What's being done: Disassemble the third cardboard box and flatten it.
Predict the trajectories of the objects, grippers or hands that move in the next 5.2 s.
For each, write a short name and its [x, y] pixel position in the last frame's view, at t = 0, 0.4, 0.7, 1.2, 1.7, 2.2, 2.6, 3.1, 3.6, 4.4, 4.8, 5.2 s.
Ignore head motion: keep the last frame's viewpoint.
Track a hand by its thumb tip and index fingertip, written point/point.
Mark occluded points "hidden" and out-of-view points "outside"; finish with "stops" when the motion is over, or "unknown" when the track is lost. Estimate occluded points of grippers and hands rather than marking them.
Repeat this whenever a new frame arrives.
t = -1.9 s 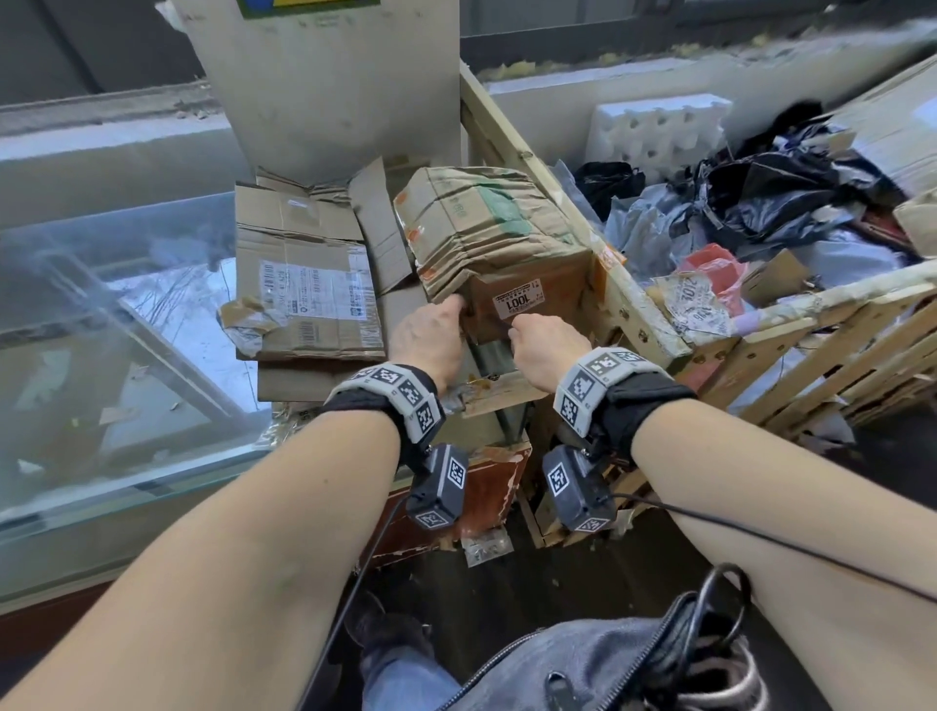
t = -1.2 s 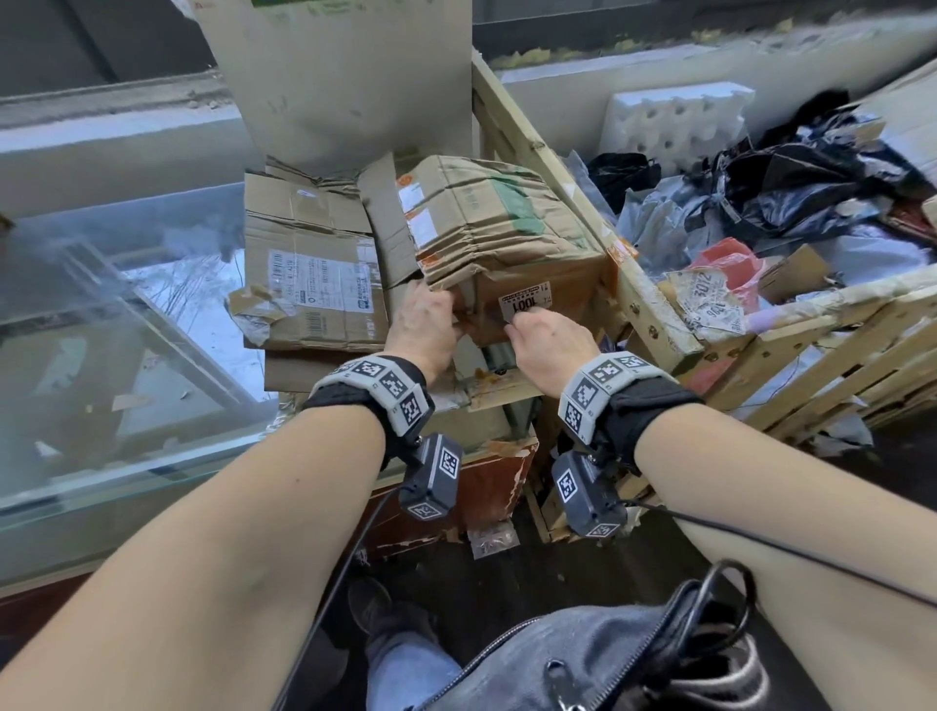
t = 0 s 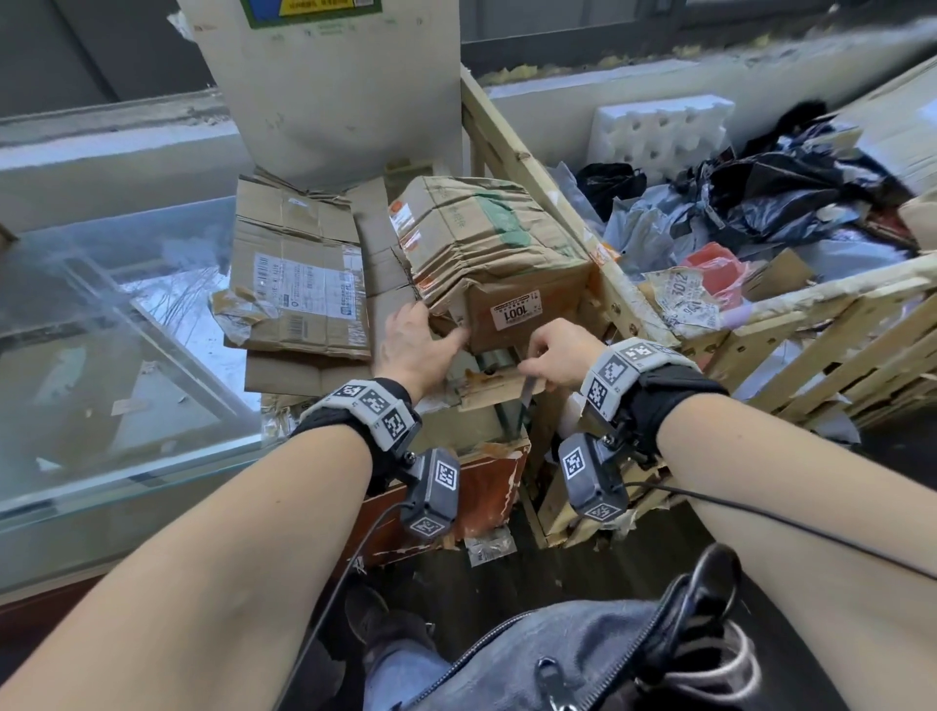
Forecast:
crumpled brown cardboard box with green print: [490, 261] [493, 253] [468, 240] [459, 253] [444, 255] [435, 220] [479, 225] [487, 227] [484, 213] [452, 181] [422, 246] [430, 271]
left hand: [466, 322]/[441, 315] [455, 272]/[453, 270] [482, 237]/[486, 223] [421, 289]/[431, 273] [488, 334]/[447, 311] [445, 317]/[441, 294] [406, 296]/[422, 320] [413, 296]/[432, 312] [399, 289]/[447, 253] [398, 171]/[359, 150] [343, 159]/[315, 205] [357, 184]/[323, 182]
right hand: [522, 365]/[533, 372] [541, 315]/[555, 300] [483, 246]/[509, 200] [524, 234]/[526, 230] [498, 240]/[504, 229] [477, 261]/[507, 201] [535, 202]/[534, 73] [546, 196]/[552, 101] [543, 110]/[563, 148] [589, 122]/[605, 156] [527, 101]/[505, 179] [472, 179]/[478, 175]

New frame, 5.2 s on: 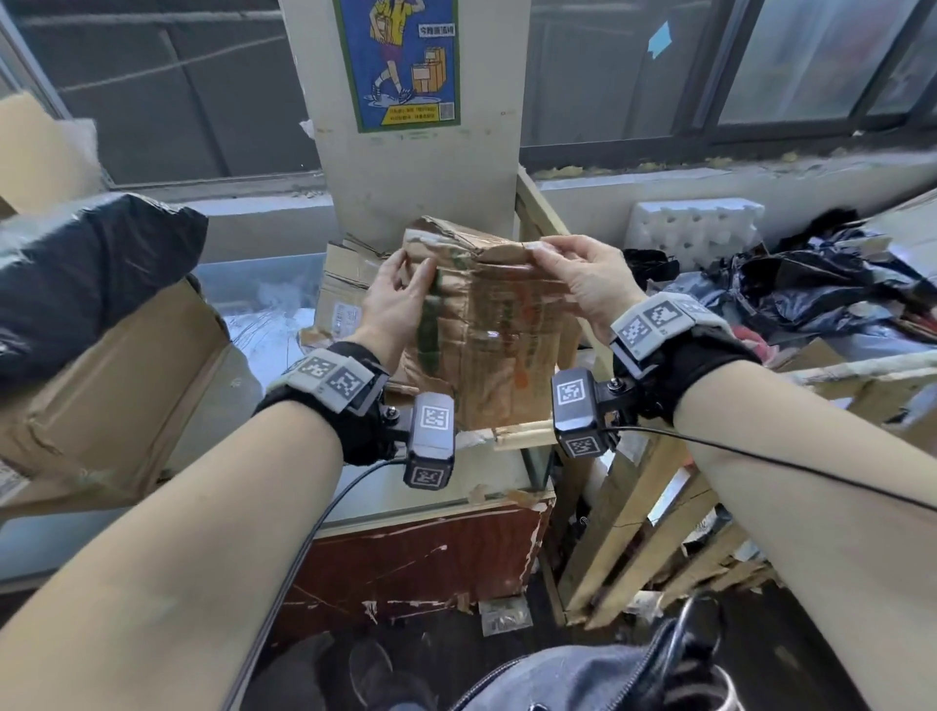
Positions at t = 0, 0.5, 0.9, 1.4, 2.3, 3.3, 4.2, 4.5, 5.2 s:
crumpled brown cardboard box with green print: [486, 320] [475, 273] [463, 286] [479, 279] [438, 255] [391, 248] [417, 271] [405, 273] [383, 282]
left hand: [440, 249]/[411, 246] [453, 297]/[440, 256] [458, 296]/[422, 227] [471, 259]/[451, 249] [450, 265]/[425, 277] [368, 207]/[315, 194] [452, 310]/[454, 222] [444, 313]/[447, 222] [435, 309]/[423, 219]
right hand: [527, 251]/[532, 249] [509, 318]/[516, 305] [500, 329]/[509, 318] [524, 337]/[527, 332] [509, 286]/[515, 287] [458, 257]/[459, 253] [452, 239]/[466, 240] [456, 256]/[456, 255] [425, 234]/[424, 217]

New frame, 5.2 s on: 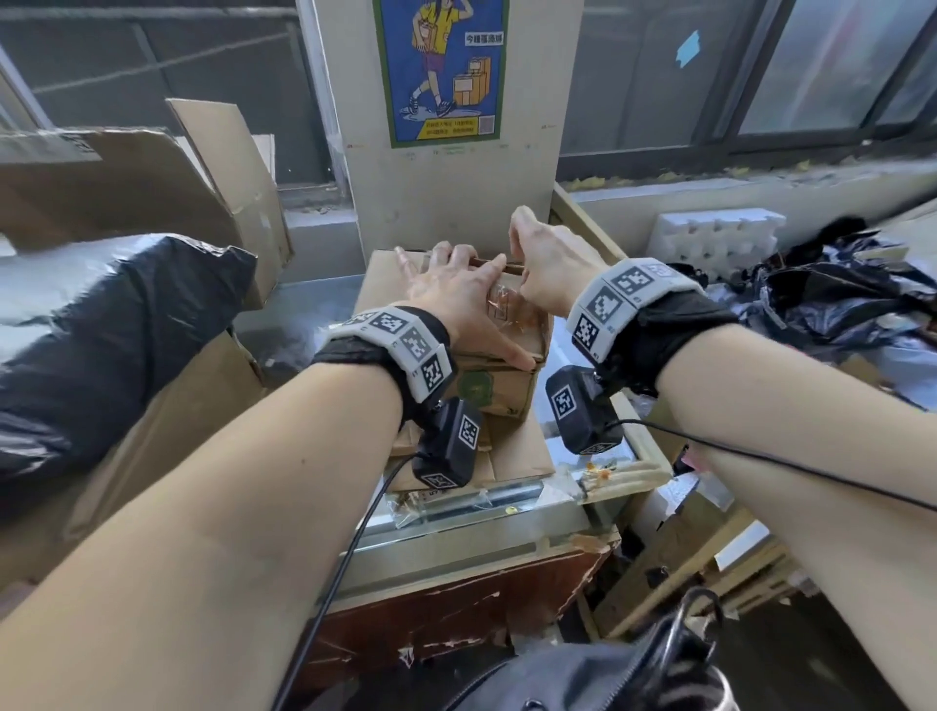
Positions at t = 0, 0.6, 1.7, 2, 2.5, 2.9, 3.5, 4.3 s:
right hand: [521, 277]/[518, 257] [510, 306]/[508, 307] [510, 288]/[528, 290] [508, 281]/[514, 276] [513, 287]/[503, 294] [509, 303]/[509, 304] [504, 305]/[493, 301] [507, 304]/[504, 306]

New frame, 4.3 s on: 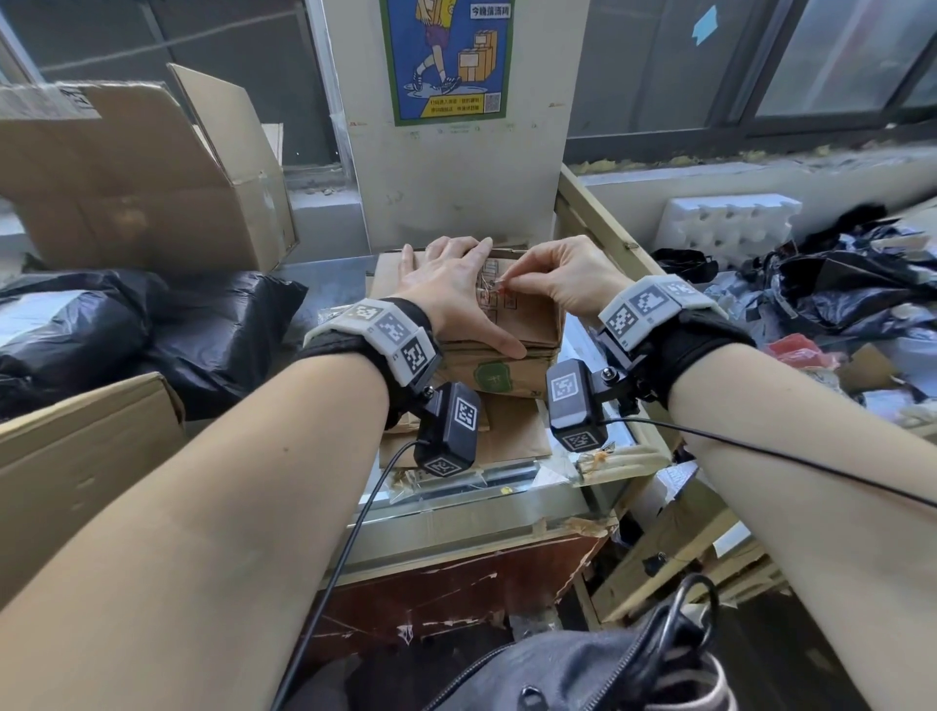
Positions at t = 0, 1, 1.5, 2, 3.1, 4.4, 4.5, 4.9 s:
right hand: [505, 282]/[502, 285] [515, 291]/[511, 288] [535, 288]/[532, 278] [559, 281]/[568, 271] [550, 305]/[548, 292] [559, 287]/[556, 284] [556, 285]/[557, 278] [543, 288]/[567, 262]

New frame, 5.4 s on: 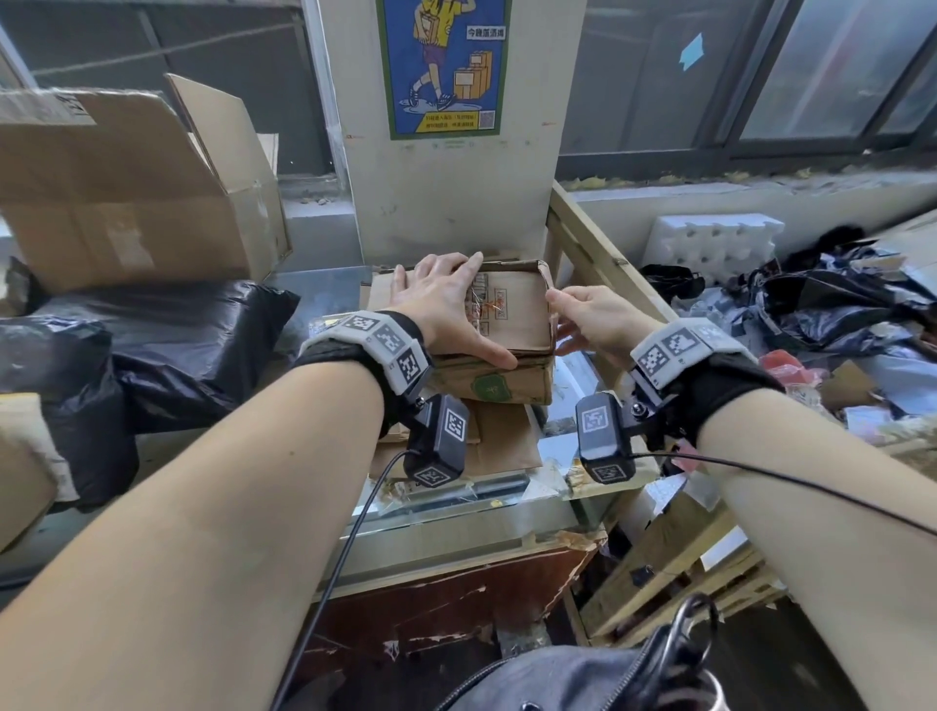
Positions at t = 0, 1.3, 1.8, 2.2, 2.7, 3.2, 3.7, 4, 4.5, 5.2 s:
crumpled brown cardboard box with green print: [473, 328] [473, 330] [470, 326] [475, 298] [494, 368] [500, 371] [514, 374] stops
left hand: [515, 358]/[479, 251] [511, 358]/[481, 254] [508, 356]/[474, 253] [499, 330]/[468, 221] [529, 342]/[515, 273] [529, 336]/[515, 275] [548, 338]/[536, 299] [529, 338]/[536, 300] [506, 324]/[521, 312] [517, 305]/[502, 306]
right hand: [546, 291]/[543, 319] [566, 316]/[557, 319] [557, 279]/[555, 330] [527, 273]/[541, 306] [474, 289]/[490, 315] [492, 277]/[513, 305] [519, 293]/[533, 316] [513, 296]/[514, 320] [515, 312]/[518, 326] [527, 311]/[529, 322]

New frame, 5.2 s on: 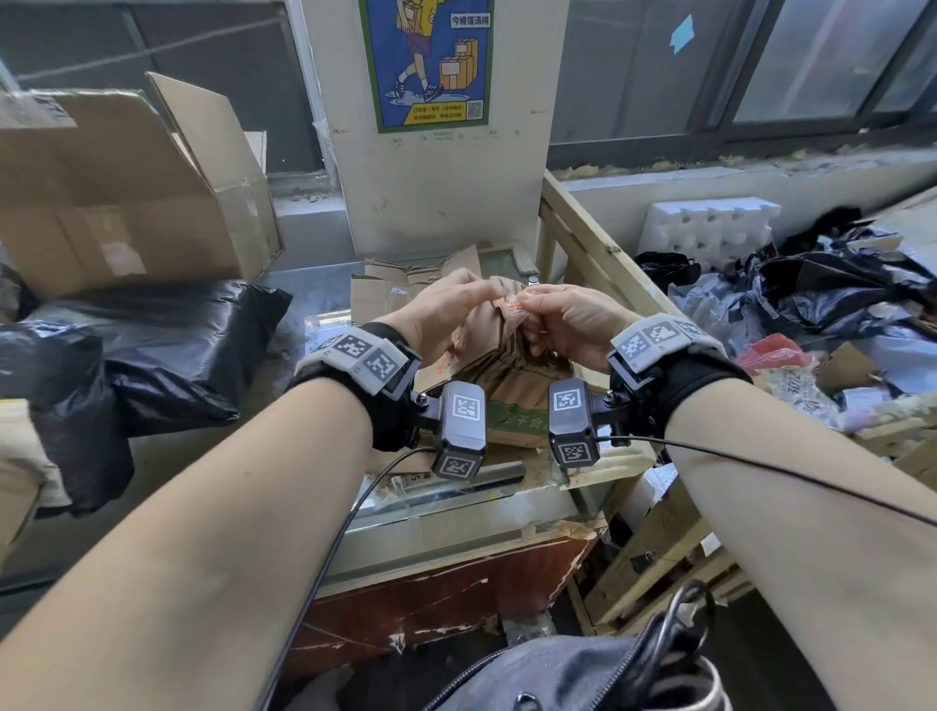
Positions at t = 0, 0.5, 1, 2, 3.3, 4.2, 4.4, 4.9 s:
left hand: [506, 295]/[492, 297] [510, 290]/[493, 313] [496, 300]/[486, 311] [509, 307]/[500, 320] [518, 297]/[520, 280] [516, 304]/[513, 284] [520, 307]/[518, 286] [512, 312]/[526, 290]
right hand: [517, 302]/[519, 312] [514, 301]/[517, 315] [511, 297]/[515, 311] [523, 292]/[544, 305] [524, 282]/[536, 282] [486, 286]/[523, 317] [486, 292]/[526, 319] [509, 295]/[522, 314]

